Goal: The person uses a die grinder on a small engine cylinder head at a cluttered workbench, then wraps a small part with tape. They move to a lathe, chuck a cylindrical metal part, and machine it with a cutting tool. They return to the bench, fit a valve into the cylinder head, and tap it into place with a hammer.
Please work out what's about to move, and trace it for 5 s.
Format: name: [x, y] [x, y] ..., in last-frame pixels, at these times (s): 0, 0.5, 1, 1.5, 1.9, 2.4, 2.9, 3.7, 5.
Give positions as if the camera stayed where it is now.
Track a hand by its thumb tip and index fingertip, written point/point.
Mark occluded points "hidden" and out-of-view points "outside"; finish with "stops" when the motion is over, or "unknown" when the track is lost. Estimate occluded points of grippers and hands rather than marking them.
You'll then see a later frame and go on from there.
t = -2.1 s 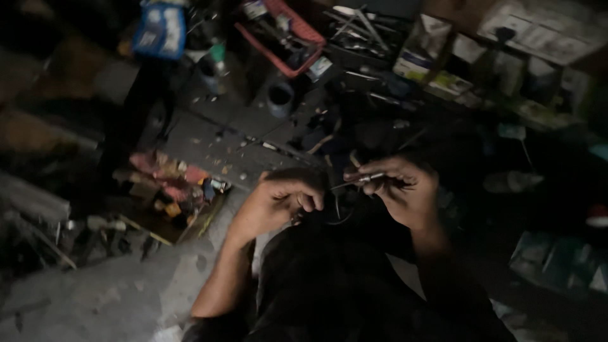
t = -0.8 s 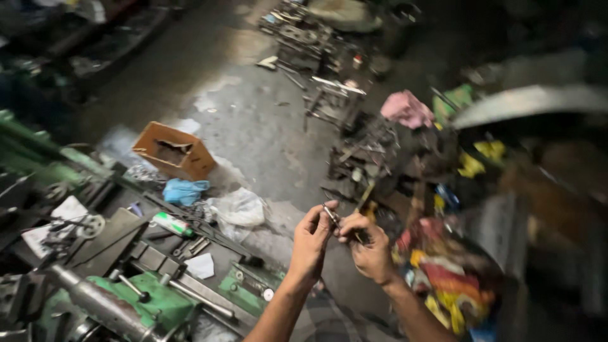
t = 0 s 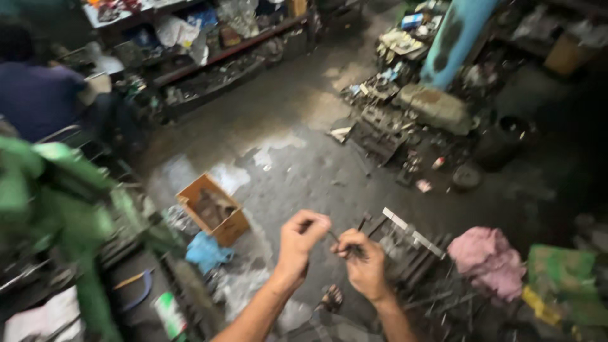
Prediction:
small cylindrical metal part: [349, 217] [351, 92] hidden hidden hidden hidden outside outside outside
slim metal pin: [336, 239] [365, 103] [389, 108] [490, 96] [583, 84] outside outside outside hidden
left hand: [325, 223]/[326, 222] [349, 85]/[356, 90] outside [500, 94]/[505, 93] [602, 93]/outside outside outside outside outside
right hand: [344, 247]/[343, 246] [356, 103]/[368, 92] [385, 107]/[392, 102] [488, 138]/[488, 130] [581, 141]/[580, 135] outside outside outside outside

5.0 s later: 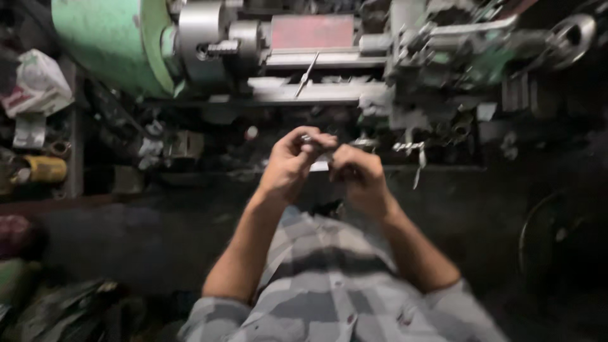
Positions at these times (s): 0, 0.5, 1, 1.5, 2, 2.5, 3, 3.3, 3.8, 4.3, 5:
small cylindrical metal part: [307, 140] [283, 98] [287, 114] [290, 128] [334, 142] [332, 83] [290, 72] stops
slim metal pin: hidden hidden [313, 33] [341, 97] [338, 101] stops
T-handle chuck key: [307, 75] [307, 75] [307, 75] [307, 75] [314, 74] [281, 31] [251, 56] [238, 38] [228, 19] [235, 40] [240, 49]
left hand: [316, 142]/[323, 135] [282, 101]/[287, 80] [131, 9]/outside [291, 128]/[301, 121] [319, 93]/[308, 80] [278, 60]/[276, 45] [236, 57]/[251, 44] [251, 64]/[233, 32] [254, 45]/[250, 20] [272, 95]/[268, 65] [253, 88]/[231, 32]
right hand: [341, 168]/[338, 170] [298, 120]/[298, 99] [310, 51]/[307, 29] [338, 98]/[338, 91] [332, 130]/[329, 139] [331, 83]/[329, 80] [290, 72]/[291, 67] stops

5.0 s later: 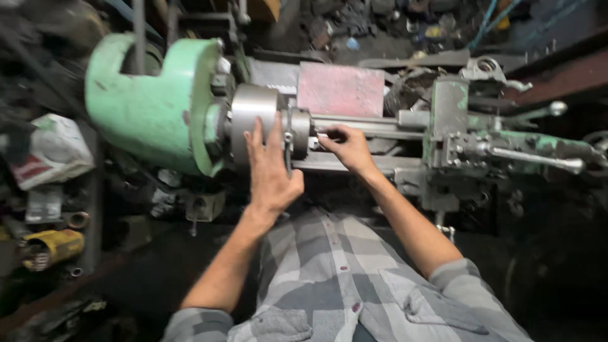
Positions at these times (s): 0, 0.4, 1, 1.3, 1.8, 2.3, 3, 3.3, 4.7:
T-handle chuck key: [288, 139] [283, 142] [284, 140] [285, 152] [327, 183] [338, 205] [346, 220] [346, 220] hidden
left hand: [292, 169]/[278, 117] [295, 167]/[280, 119] [292, 168]/[287, 134] [275, 160]/[268, 141] [217, 206]/[177, 196] [222, 200]/[185, 195] [221, 197]/[183, 195] [221, 202]/[185, 195] [249, 227]/[235, 226]
right hand: [319, 139]/[319, 130] [288, 154]/[262, 121] [289, 134]/[279, 116] [303, 136]/[274, 123] [342, 178]/[322, 165] [351, 208]/[350, 201] [337, 180]/[332, 166] [329, 197]/[329, 179] [266, 214]/[245, 191]

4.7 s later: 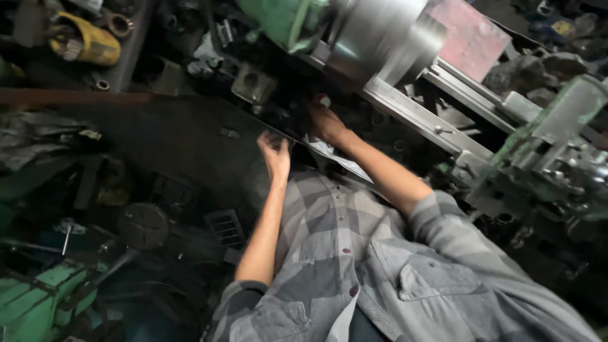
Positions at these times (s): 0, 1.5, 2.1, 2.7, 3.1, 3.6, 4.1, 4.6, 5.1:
gray piece of sandpaper: hidden hidden hidden [329, 146] [347, 156] [399, 171] [409, 156] [410, 129] [427, 71]
bunch of dark sandpaper scraps: [274, 143] [274, 149] [270, 142] [297, 134] hidden hidden hidden hidden hidden
small lathe switch lever: [257, 107] [257, 107] [257, 107] [257, 107] [257, 107] [257, 107] [257, 107] [257, 107] [245, 86]
left hand: [284, 132]/[270, 124] [260, 149]/[265, 142] [256, 139]/[264, 130] [295, 115]/[285, 110] [336, 145]/[340, 141] [382, 176]/[398, 151] [399, 170]/[400, 164] [384, 177]/[396, 162] [255, 73]/[247, 64]
right hand: [308, 126]/[298, 93] [276, 89]/[277, 66] [287, 110]/[292, 96] [349, 156]/[344, 150] [369, 168]/[367, 154] [402, 173]/[416, 152] [404, 163]/[421, 146] [410, 133]/[413, 122] [428, 80]/[431, 68]

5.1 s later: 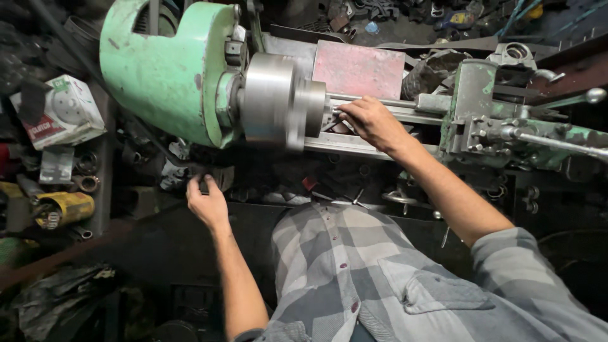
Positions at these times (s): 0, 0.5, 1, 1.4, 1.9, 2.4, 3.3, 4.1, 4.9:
left hand: [207, 172]/[199, 168] [217, 160]/[187, 158] [218, 160]/[191, 159] [218, 160]/[191, 157] [218, 164]/[192, 162] [217, 161]/[189, 159] [216, 161]/[188, 162] [217, 164]/[188, 164] [217, 162]/[193, 162]

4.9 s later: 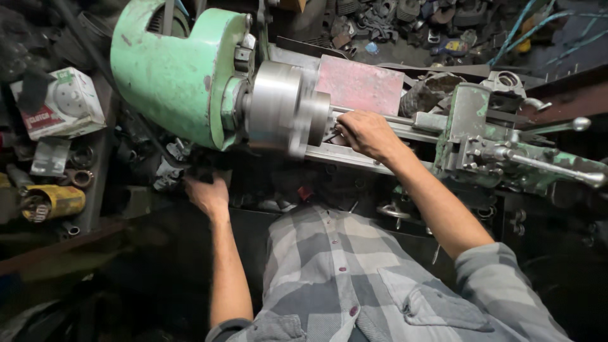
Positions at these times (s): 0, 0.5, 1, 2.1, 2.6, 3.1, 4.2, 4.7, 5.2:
T-handle chuck key: [353, 207] [353, 207] [353, 207] [343, 211] [354, 182] [354, 151] [303, 131] [319, 128] [325, 116]
gray piece of sandpaper: [337, 125] [337, 125] [345, 138] hidden hidden hidden hidden hidden hidden
left hand: [215, 167]/[190, 165] [224, 163]/[183, 162] [227, 164]/[185, 165] [179, 171]/[180, 161] [248, 140]/[249, 129] [300, 44]/[284, 38] [256, 168]/[239, 152] [321, 139]/[318, 135] [321, 136]/[312, 132]
right hand: [340, 130]/[343, 124] [339, 128]/[342, 121] [344, 154]/[349, 150] [343, 215]/[344, 201] [357, 198]/[354, 180] [354, 156]/[358, 147] [331, 147]/[313, 124] [344, 144]/[339, 116] [396, 83]/[392, 69]

